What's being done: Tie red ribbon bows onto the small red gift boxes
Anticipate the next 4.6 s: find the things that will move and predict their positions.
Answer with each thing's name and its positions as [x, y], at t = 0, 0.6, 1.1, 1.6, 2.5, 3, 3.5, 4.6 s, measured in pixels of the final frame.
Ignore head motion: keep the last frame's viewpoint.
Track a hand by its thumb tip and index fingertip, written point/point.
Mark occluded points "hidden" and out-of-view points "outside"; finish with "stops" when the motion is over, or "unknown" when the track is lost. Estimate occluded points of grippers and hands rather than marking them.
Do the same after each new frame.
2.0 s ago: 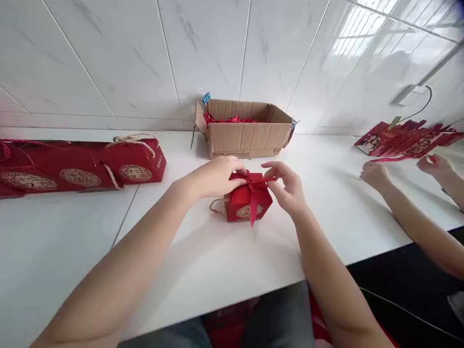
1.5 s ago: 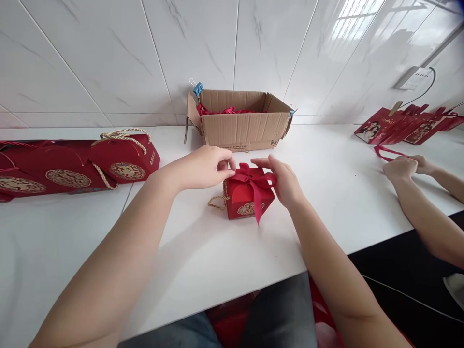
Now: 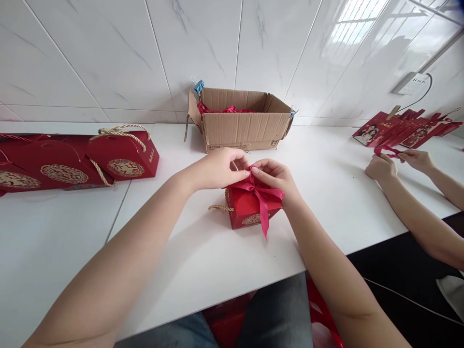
small red gift box: [252, 205] [252, 206] [250, 206] [243, 199] [240, 197] stops
red satin ribbon: [256, 189] [257, 189] [254, 185] [242, 178] [239, 178] [245, 177] [241, 174] [238, 178]
left hand: [250, 176]/[249, 174] [251, 177]/[253, 172] [243, 180]/[246, 179] [236, 177]/[233, 175] [226, 174]/[231, 172] [232, 172]/[234, 171] [228, 171]/[219, 169] [227, 171]/[218, 168]
right hand: [253, 168]/[254, 171] [255, 169]/[258, 170] [261, 185]/[257, 175] [259, 178]/[243, 178] [260, 179]/[240, 178] [261, 177]/[252, 170] [259, 181]/[244, 176] [257, 186]/[238, 186]

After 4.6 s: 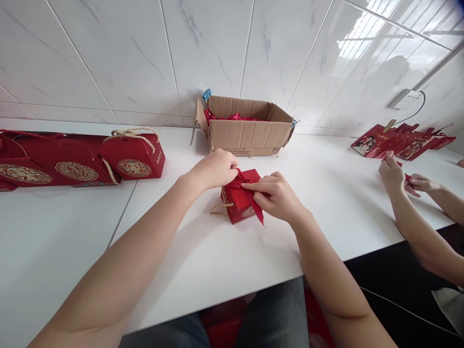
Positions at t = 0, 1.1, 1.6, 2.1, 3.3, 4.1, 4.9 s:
small red gift box: [241, 198] [257, 187] [316, 161] [393, 169] stops
small red gift box: [135, 156] [135, 156] [135, 156] [135, 156] [219, 189] [212, 193] [205, 195]
red satin ribbon: [241, 182] [253, 169] [314, 151] [359, 140] hidden hidden hidden
left hand: [231, 174]/[224, 172] [244, 166]/[236, 152] [234, 160]/[230, 160] [230, 165]/[224, 156] [212, 208]/[204, 180] [211, 208]/[212, 177] [214, 212]/[205, 174]
right hand: [259, 190]/[241, 189] [250, 195]/[271, 147] [288, 170]/[335, 157] [287, 177]/[318, 164] [290, 168]/[306, 158] [223, 159]/[214, 170] [235, 127]/[232, 127]

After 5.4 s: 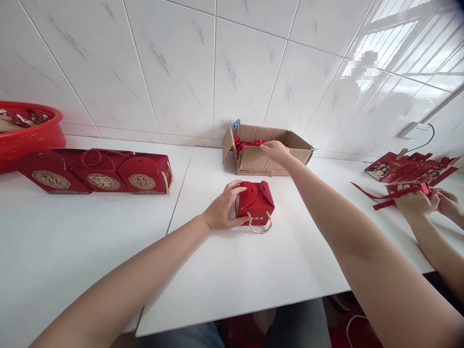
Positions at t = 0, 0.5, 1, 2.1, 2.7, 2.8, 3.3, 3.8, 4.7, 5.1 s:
small red gift box: [254, 203] [257, 203] [262, 201] [268, 208] [270, 208] stops
red satin ribbon: [251, 144] [286, 169] [298, 215] [291, 198] [293, 198] [293, 198] [284, 196] [283, 195] [283, 195] [287, 199]
left hand: [248, 220]/[248, 190] [247, 219]/[249, 189] [247, 217]/[249, 187] [252, 226]/[259, 196] [253, 227]/[260, 197] stops
right hand: [261, 145]/[260, 151] [302, 173]/[300, 172] [306, 222]/[299, 218] [290, 194]/[284, 195] [291, 197]/[285, 199] [290, 197]/[284, 198] [284, 200]/[276, 198] [284, 198]/[277, 197] [286, 199]/[280, 199] [283, 202]/[279, 201]

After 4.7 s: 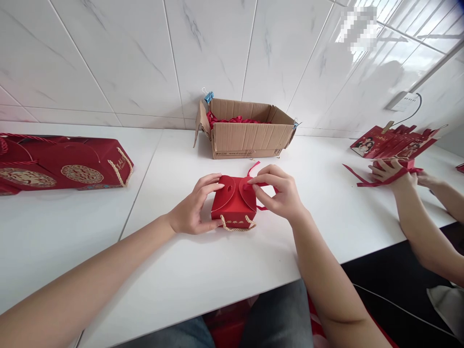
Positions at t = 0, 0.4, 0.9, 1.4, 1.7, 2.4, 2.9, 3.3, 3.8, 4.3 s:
small red gift box: [234, 202] [235, 204] [234, 203] [234, 205] [235, 206] [236, 214] [234, 217] [239, 216] stops
red satin ribbon: [253, 182] [258, 186] [258, 188] [259, 191] [260, 193] [260, 197] [259, 200] [254, 199] [241, 197] [228, 193]
left hand: [222, 221]/[227, 186] [222, 224]/[228, 188] [223, 223]/[227, 188] [223, 224]/[228, 189] [222, 227]/[228, 190] [221, 230]/[233, 195] [232, 216]/[227, 202] [219, 191]/[216, 190] [221, 189]/[221, 193] [222, 184]/[222, 193]
right hand: [257, 187]/[250, 186] [253, 190]/[249, 189] [253, 191]/[248, 192] [252, 196]/[250, 197] [250, 194]/[248, 197] [259, 201]/[253, 206] [260, 198]/[251, 200] [251, 194]/[240, 192] [247, 203]/[233, 196] [234, 230]/[228, 188]

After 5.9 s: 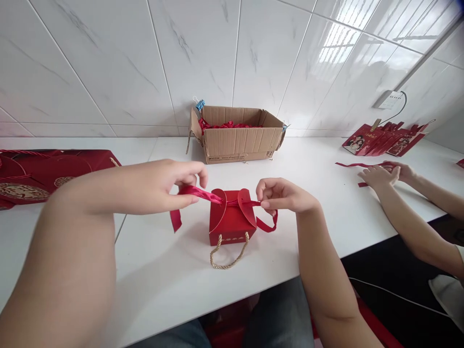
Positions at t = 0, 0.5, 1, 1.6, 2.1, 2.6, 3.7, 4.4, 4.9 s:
small red gift box: [232, 217] [232, 217] [232, 217] [232, 217] [232, 217] [232, 217] [233, 187] stops
red satin ribbon: [215, 198] [217, 193] [222, 193] [234, 153] [245, 144] [255, 171] [234, 158] [236, 166] [235, 167]
left hand: [185, 180]/[173, 165] [181, 151]/[178, 142] [203, 122]/[195, 110] [245, 108]/[236, 95] [229, 139]/[226, 107] [222, 164]/[230, 132] [194, 128]/[192, 123] [231, 177]/[229, 164] [239, 185]/[224, 175]
right hand: [262, 207]/[262, 202] [262, 201]/[259, 192] [263, 125]/[238, 144] [218, 142]/[216, 168] [237, 137]/[226, 156] [244, 166]/[240, 168] [250, 162]/[258, 162] [253, 170]/[248, 168] [240, 167]/[247, 168]

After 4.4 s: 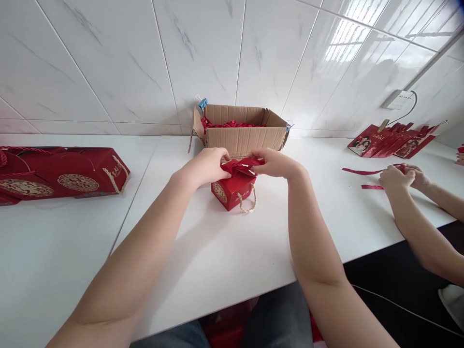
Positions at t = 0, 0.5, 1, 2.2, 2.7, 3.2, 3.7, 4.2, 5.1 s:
left hand: [231, 178]/[229, 164] [239, 185]/[224, 176] [234, 180]/[221, 178] [207, 179]/[193, 177] [178, 146]/[170, 149] [154, 131]/[148, 127] [228, 177]/[225, 173] stops
right hand: [253, 171]/[249, 168] [241, 167]/[248, 168] [247, 169]/[252, 169] [262, 166]/[271, 173] [310, 115]/[300, 137] [331, 121]/[324, 128] [242, 176]/[246, 175] [244, 178]/[249, 174] [253, 180]/[259, 181]

